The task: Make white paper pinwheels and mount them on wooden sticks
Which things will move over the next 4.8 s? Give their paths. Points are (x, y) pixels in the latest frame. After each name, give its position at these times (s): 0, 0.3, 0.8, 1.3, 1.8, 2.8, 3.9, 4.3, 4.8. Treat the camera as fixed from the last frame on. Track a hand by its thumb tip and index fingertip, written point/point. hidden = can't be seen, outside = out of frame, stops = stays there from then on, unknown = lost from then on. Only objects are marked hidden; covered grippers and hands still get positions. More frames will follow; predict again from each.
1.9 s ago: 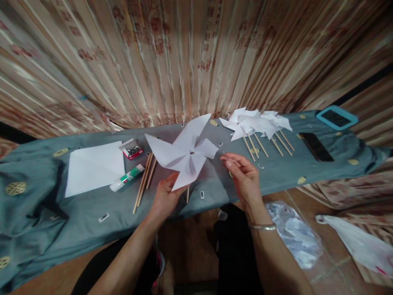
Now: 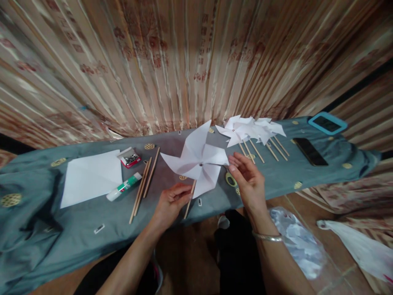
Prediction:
white paper pinwheel on a wooden stick: (201, 164) (196, 162) (201, 162) (193, 158) (191, 158) (191, 159) (191, 158) (191, 159) (176, 149)
left hand: (193, 195)/(196, 192) (192, 193)/(194, 191) (194, 196)/(196, 195) (189, 191)/(189, 187) (187, 191)/(187, 190) (189, 190)/(190, 185) (189, 191)/(190, 186) (190, 190)/(192, 184) (192, 182)/(190, 176)
right hand: (229, 168)/(232, 157) (219, 176)/(222, 165) (224, 166)/(225, 160) (206, 181)/(207, 188) (199, 193)/(195, 199) (194, 188)/(196, 178) (209, 182)/(213, 171) (191, 198)/(193, 181) (196, 196)/(195, 195)

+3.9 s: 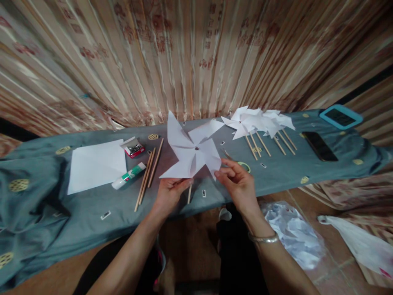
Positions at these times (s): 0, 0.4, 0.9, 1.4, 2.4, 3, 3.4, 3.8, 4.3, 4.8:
white paper pinwheel on a wooden stick: (196, 147) (197, 149) (181, 139) (192, 127) (237, 124) stops
square white paper sheet: (98, 166) (98, 166) (98, 166) (98, 166) (98, 166) (98, 166) (98, 166) (97, 169) (98, 168) (63, 152)
left hand: (194, 181)/(194, 176) (195, 180)/(196, 174) (197, 172)/(194, 166) (196, 169)/(192, 162) (194, 180)/(192, 170) (186, 182)/(188, 172) (176, 189)/(168, 164) (175, 196)/(162, 168) (172, 197)/(160, 169) (172, 200)/(161, 170)
right hand: (214, 172)/(218, 161) (197, 187)/(197, 171) (200, 186)/(199, 185) (200, 176)/(200, 177) (247, 149)/(249, 151) (225, 150)/(226, 150) unknown

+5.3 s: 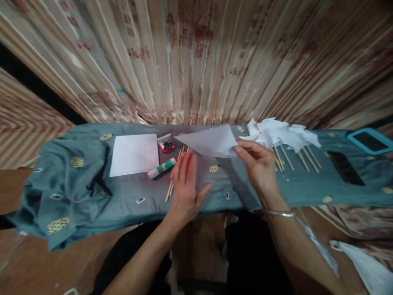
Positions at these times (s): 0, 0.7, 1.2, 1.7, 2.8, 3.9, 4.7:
square white paper sheet: (212, 141) (220, 181) (221, 179) (224, 179) (229, 177) (224, 184) (225, 181)
left hand: (212, 185)/(197, 157) (203, 188)/(210, 183) (209, 185)/(207, 175) (212, 187)/(211, 184) (209, 182)/(205, 185) (209, 189)/(218, 185) (210, 185)/(207, 172)
right hand: (232, 149)/(233, 146) (237, 199)/(233, 193) (238, 187)/(235, 180) (239, 188)/(237, 190) (246, 178)/(244, 182) (238, 199)/(229, 194) (237, 188)/(235, 179)

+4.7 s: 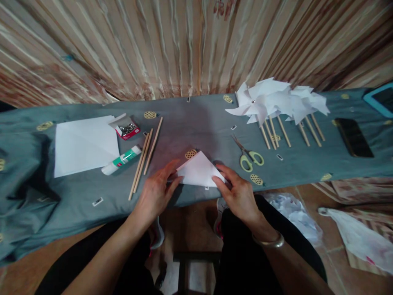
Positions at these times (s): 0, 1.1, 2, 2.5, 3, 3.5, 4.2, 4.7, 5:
square white paper sheet: (200, 171) (197, 170) (199, 171) (200, 172) (199, 172) (200, 171) (213, 165) (207, 157) (205, 162)
left hand: (181, 177)/(179, 162) (202, 205)/(203, 179) (200, 206)/(202, 179) (199, 205)/(207, 183) (195, 207)/(202, 183) (171, 205)/(171, 182) (175, 203)/(169, 183) (188, 177)/(176, 147) (188, 167)/(185, 140)
right hand: (215, 178)/(215, 166) (213, 173)/(213, 163) (222, 183)/(229, 163) (230, 187)/(229, 169) (223, 184)/(222, 168) (225, 185)/(224, 168) (237, 186)/(235, 170) (226, 185)/(225, 169) (225, 191)/(221, 177)

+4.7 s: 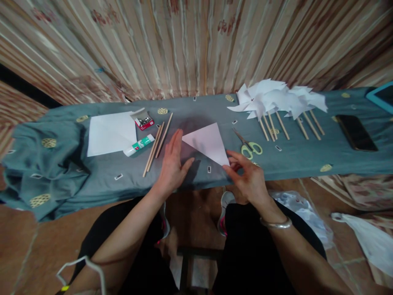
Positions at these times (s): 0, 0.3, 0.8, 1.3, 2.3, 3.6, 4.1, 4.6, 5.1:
square white paper sheet: (209, 142) (207, 145) (211, 148) (206, 153) (199, 144) (193, 149) (195, 159) (202, 167) (202, 158)
left hand: (192, 158)/(183, 131) (193, 150)/(191, 127) (196, 151)/(199, 142) (196, 151)/(198, 135) (206, 164)/(190, 134) (186, 156)/(175, 133) (183, 167)/(162, 139) (185, 176)/(197, 173) (185, 167)/(187, 162)
right hand: (225, 165)/(225, 153) (224, 170)/(221, 158) (222, 168)/(222, 157) (221, 164)/(215, 156) (218, 155)/(214, 145) (204, 167)/(195, 157) (207, 171)/(196, 166) (216, 179)/(204, 176) (215, 167)/(214, 161)

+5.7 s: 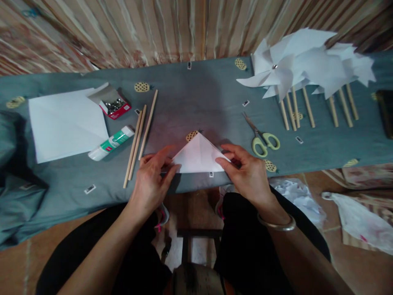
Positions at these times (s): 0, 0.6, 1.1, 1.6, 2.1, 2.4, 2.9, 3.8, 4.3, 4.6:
left hand: (178, 165)/(177, 149) (201, 180)/(209, 160) (207, 185)/(208, 161) (208, 185)/(207, 160) (207, 185)/(207, 161) (209, 187)/(208, 161) (208, 188)/(206, 162) (206, 186)/(206, 160) stops
right hand: (218, 159)/(219, 148) (217, 157)/(219, 147) (217, 157)/(220, 146) (217, 157)/(220, 146) (218, 156)/(222, 146) (213, 160)/(222, 141) (208, 166)/(218, 143) (213, 167)/(224, 144) (226, 166)/(233, 146) (233, 166)/(236, 148)

